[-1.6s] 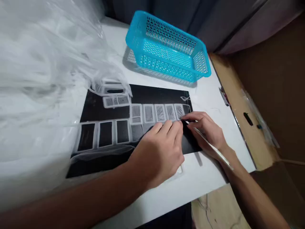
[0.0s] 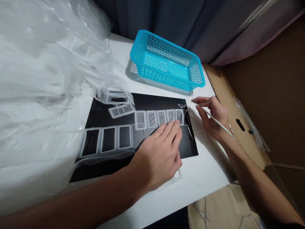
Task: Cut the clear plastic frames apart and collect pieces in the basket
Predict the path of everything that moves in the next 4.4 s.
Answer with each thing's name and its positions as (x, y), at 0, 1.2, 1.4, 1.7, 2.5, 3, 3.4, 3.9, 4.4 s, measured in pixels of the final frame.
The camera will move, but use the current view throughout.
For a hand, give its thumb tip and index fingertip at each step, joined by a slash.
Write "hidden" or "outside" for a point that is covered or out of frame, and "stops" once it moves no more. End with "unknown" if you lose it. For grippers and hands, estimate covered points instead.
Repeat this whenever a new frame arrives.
white craft knife: (213, 118) (230, 106) (227, 106) (217, 114) (213, 118) (210, 123) (211, 123) (212, 113) (206, 111)
left hand: (179, 150)/(180, 127) (179, 152)/(182, 130) (179, 155)/(182, 135) (179, 157)/(182, 140) (180, 156)/(181, 137) (182, 158)/(183, 138) (183, 159)/(183, 140) (181, 154)/(182, 134) (180, 153)/(182, 134)
right hand: (196, 108)/(200, 110) (210, 96)/(213, 101) (209, 98)/(212, 101) (198, 106)/(197, 107) (195, 110)/(194, 110) (191, 114)/(189, 115) (190, 116)/(194, 119) (194, 107)/(198, 109) (190, 107)/(192, 110)

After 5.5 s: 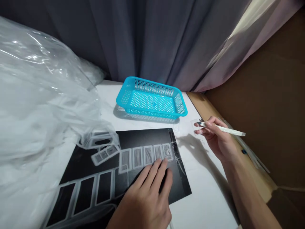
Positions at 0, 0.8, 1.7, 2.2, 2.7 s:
white craft knife: (222, 129) (212, 156) (206, 164) (209, 145) (208, 140)
strip of small clear plastic frames: (148, 155) (153, 155) (154, 155) stops
left hand: (170, 194)/(173, 171) (175, 198)/(178, 173) (177, 206)/(177, 174) (177, 204)/(177, 175) (179, 210)/(178, 177)
right hand: (206, 122)/(209, 129) (184, 156)/(186, 158) (183, 165)/(183, 167) (191, 135)/(195, 135) (211, 155)/(201, 148)

